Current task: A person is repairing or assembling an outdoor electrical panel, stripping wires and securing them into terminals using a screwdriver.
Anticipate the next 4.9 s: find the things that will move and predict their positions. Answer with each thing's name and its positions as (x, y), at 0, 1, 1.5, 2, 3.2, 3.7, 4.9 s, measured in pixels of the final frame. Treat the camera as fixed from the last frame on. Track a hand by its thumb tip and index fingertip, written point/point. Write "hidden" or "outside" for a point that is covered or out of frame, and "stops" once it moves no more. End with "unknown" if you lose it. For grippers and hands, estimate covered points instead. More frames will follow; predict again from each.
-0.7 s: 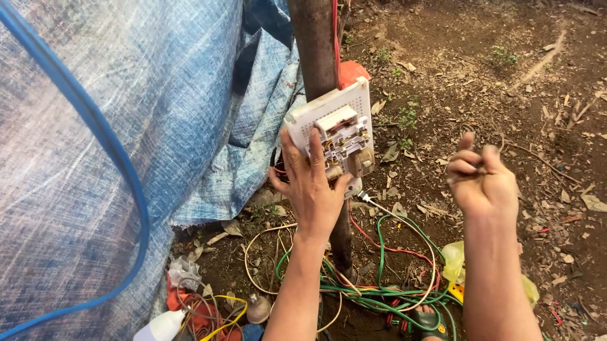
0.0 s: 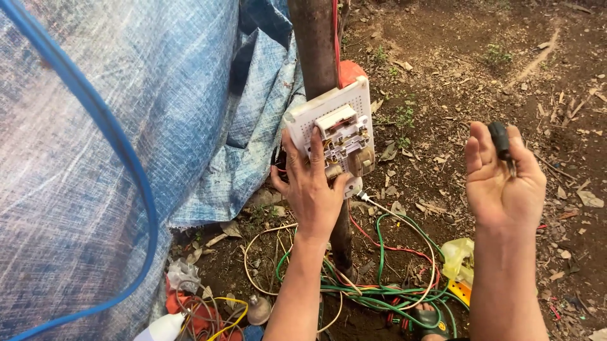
black-handled screwdriver: (503, 149) (432, 177) (411, 150) (407, 153) (389, 160) (404, 161) (410, 154)
left hand: (353, 176)/(316, 131) (347, 172)/(336, 137) (342, 172)/(335, 131) (340, 173)/(332, 131) (343, 177)/(313, 136) (343, 177)/(328, 135) (342, 175)/(334, 134)
right hand: (518, 139)/(508, 131) (418, 180)/(422, 154) (393, 151)/(396, 131) (388, 147)/(387, 130) (376, 154)/(372, 139) (391, 154)/(388, 138) (395, 154)/(396, 136)

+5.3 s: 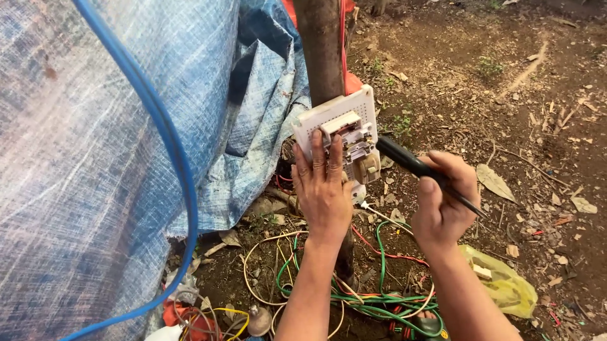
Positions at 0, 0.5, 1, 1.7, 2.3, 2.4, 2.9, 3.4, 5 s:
black-handled screwdriver: (429, 173) (450, 168) (440, 168) (442, 169) (467, 167) (477, 166) (510, 165) (522, 309) (468, 307)
left hand: (347, 178)/(338, 137) (348, 168)/(322, 138) (336, 164)/(318, 141) (338, 133)/(338, 124) (336, 135)/(336, 118) (334, 135)/(326, 108) (286, 175)/(296, 176) (324, 233)/(329, 249) outside
right hand: (422, 176)/(427, 155) (446, 169)/(452, 154) (432, 168)/(431, 158) (432, 170)/(433, 155) (455, 172)/(461, 153) (465, 170)/(471, 151) (500, 167)/(508, 150) (527, 293)/(521, 304) (450, 310)/(447, 297)

